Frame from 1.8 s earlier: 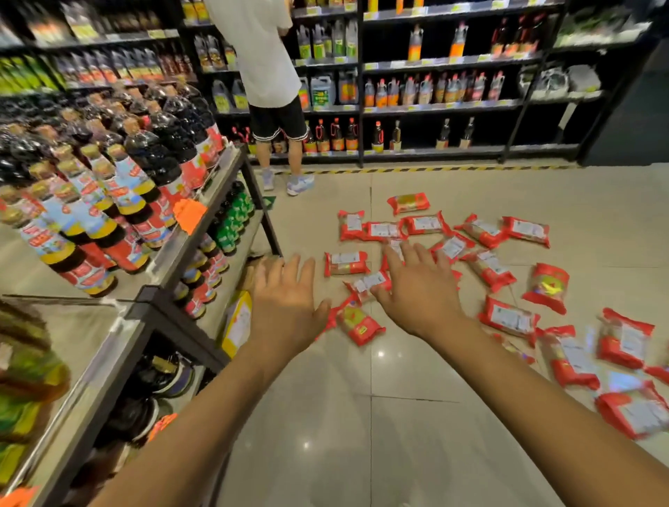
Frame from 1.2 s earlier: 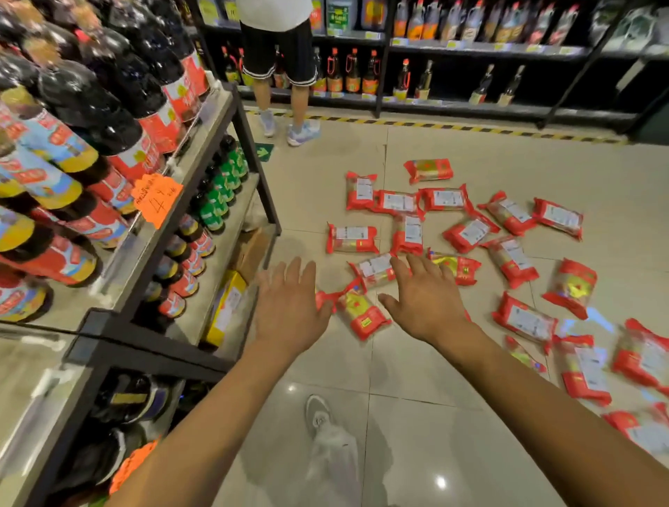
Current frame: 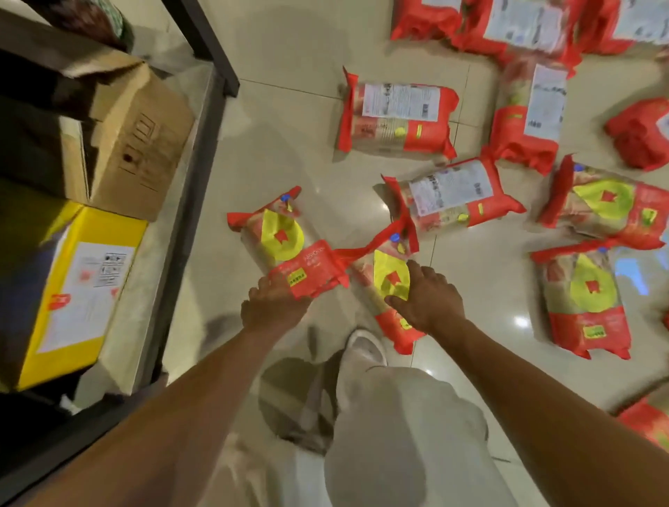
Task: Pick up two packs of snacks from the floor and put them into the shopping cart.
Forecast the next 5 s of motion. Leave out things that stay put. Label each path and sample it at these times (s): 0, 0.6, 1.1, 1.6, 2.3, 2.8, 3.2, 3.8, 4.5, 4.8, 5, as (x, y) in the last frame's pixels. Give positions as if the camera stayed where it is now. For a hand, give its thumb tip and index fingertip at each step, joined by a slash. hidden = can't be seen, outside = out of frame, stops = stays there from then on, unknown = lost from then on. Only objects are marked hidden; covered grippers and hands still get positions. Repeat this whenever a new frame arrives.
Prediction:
red and gold snack pack: (290, 246) (294, 257) (250, 176) hidden hidden hidden hidden hidden hidden hidden hidden
red and gold snack pack: (389, 287) (379, 266) (538, 196) hidden hidden hidden hidden hidden hidden hidden hidden
left hand: (308, 297)/(279, 277) (312, 264)/(288, 260) (304, 240)/(176, 198) unknown
right hand: (385, 296)/(409, 263) (371, 282)/(402, 259) (525, 114)/outside unknown

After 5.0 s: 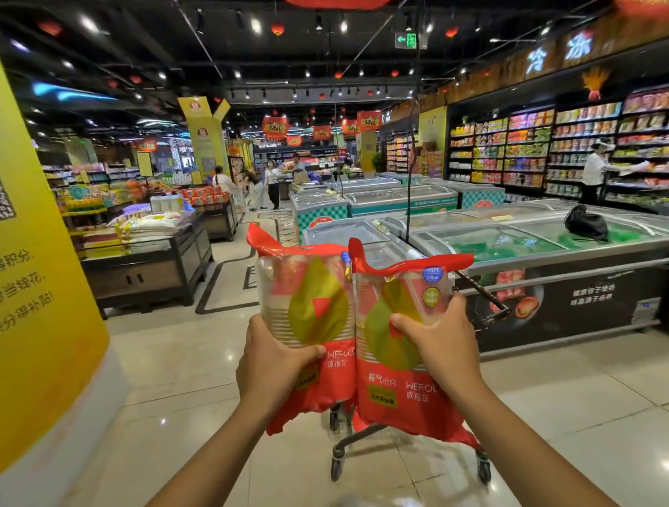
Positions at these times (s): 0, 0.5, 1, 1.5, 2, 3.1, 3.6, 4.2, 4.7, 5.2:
red and gold snack pack: (307, 324) (305, 273) (317, 254) (349, 237) (348, 252) (345, 352) (348, 347) (359, 299) (359, 299) hidden
red and gold snack pack: (408, 340) (366, 282) (366, 261) (391, 238) (398, 245) (379, 350) (377, 343) (380, 287) (380, 287) hidden
left hand: (327, 344)/(278, 320) (324, 295)/(291, 281) (331, 274)/(304, 263) (353, 256)/(331, 247) (352, 265)/(333, 261) (351, 345)/(338, 343) (348, 342)/(340, 340) (369, 263)/(358, 256) (359, 233)/(344, 229) (295, 229)/(277, 217)
right hand: (390, 317)/(435, 302) (365, 274)/(397, 266) (366, 257)/(392, 251) (385, 239)/(403, 235) (393, 245)/(408, 241) (374, 338)/(384, 335) (377, 331)/(385, 328) (373, 262)/(376, 257) (363, 225)/(364, 215) (301, 225)/(298, 212)

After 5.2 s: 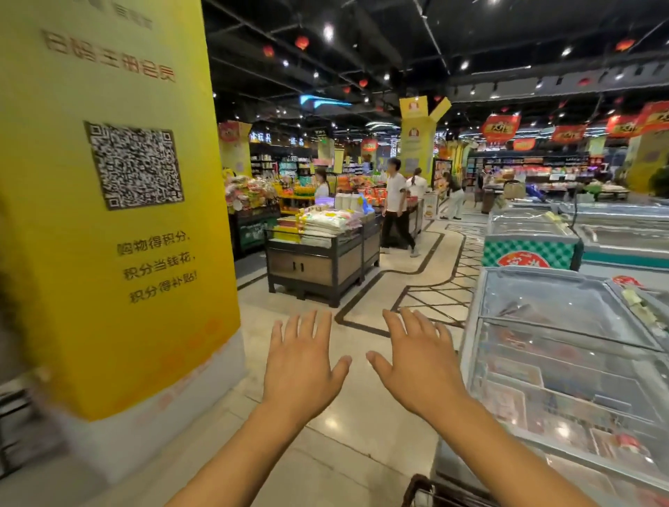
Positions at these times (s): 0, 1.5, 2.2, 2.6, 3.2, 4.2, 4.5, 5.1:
left hand: (351, 347)/(327, 301) outside unknown
right hand: (366, 344)/(382, 303) outside unknown

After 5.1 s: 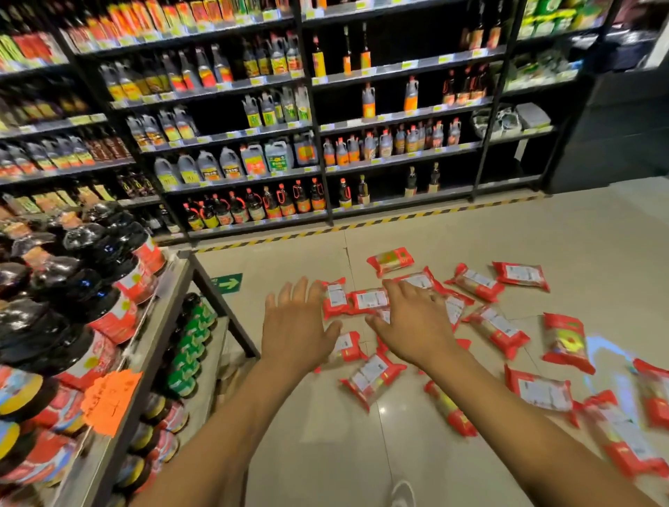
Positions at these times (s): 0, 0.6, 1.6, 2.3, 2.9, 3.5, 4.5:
red snack pack with white label: (343, 349) (343, 349) (343, 349) (347, 342) (362, 294) (441, 105) outside
red snack pack with white label: (372, 376) (372, 376) (372, 376) (371, 374) (400, 311) (506, 127) outside
left hand: (340, 317)/(318, 277) (348, 256)/(337, 232) (342, 317)/(341, 309) (347, 344)/(340, 342) (369, 290)/(359, 281) (451, 100)/(435, 91) outside
right hand: (368, 312)/(385, 280) (372, 246)/(390, 234) (373, 335)/(389, 344) (369, 368)/(381, 378) (396, 308)/(415, 313) (498, 124)/(534, 128) outside

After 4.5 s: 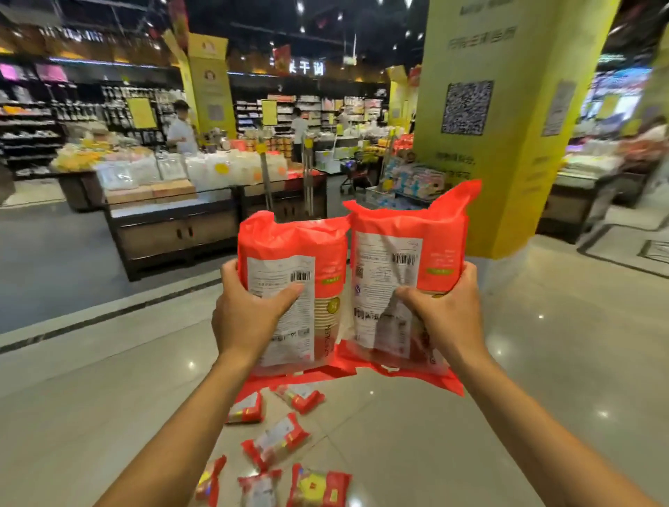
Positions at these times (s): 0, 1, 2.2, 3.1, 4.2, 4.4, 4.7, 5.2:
red snack pack with white label: (293, 301) outside outside outside outside outside outside outside
red snack pack with white label: (406, 287) outside outside outside outside outside outside outside
left hand: (300, 286)/(256, 266) outside/(637, 214) outside outside outside outside outside outside
right hand: (397, 292)/(435, 269) outside outside outside outside outside outside outside

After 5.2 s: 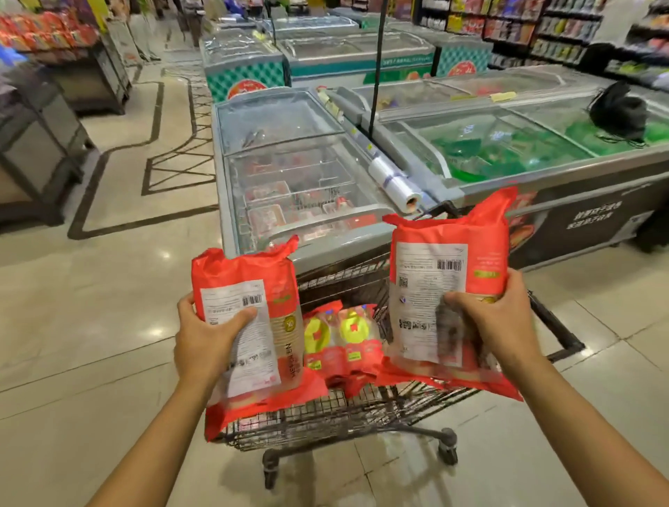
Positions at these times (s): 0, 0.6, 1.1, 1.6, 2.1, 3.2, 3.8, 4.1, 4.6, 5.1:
red snack pack with white label: (252, 335) (313, 329) (317, 340) (320, 322) (312, 306) hidden hidden hidden hidden hidden
red snack pack with white label: (447, 298) (384, 306) (370, 322) (369, 301) (364, 294) hidden hidden hidden hidden hidden
left hand: (254, 308)/(207, 293) (314, 306)/(291, 302) (318, 312)/(297, 316) (323, 292)/(303, 285) (287, 173)/(259, 128) unknown
right hand: (443, 299)/(479, 270) (383, 301)/(399, 289) (368, 310)/(382, 305) (359, 285)/(367, 270) (286, 170)/(302, 133) outside unknown

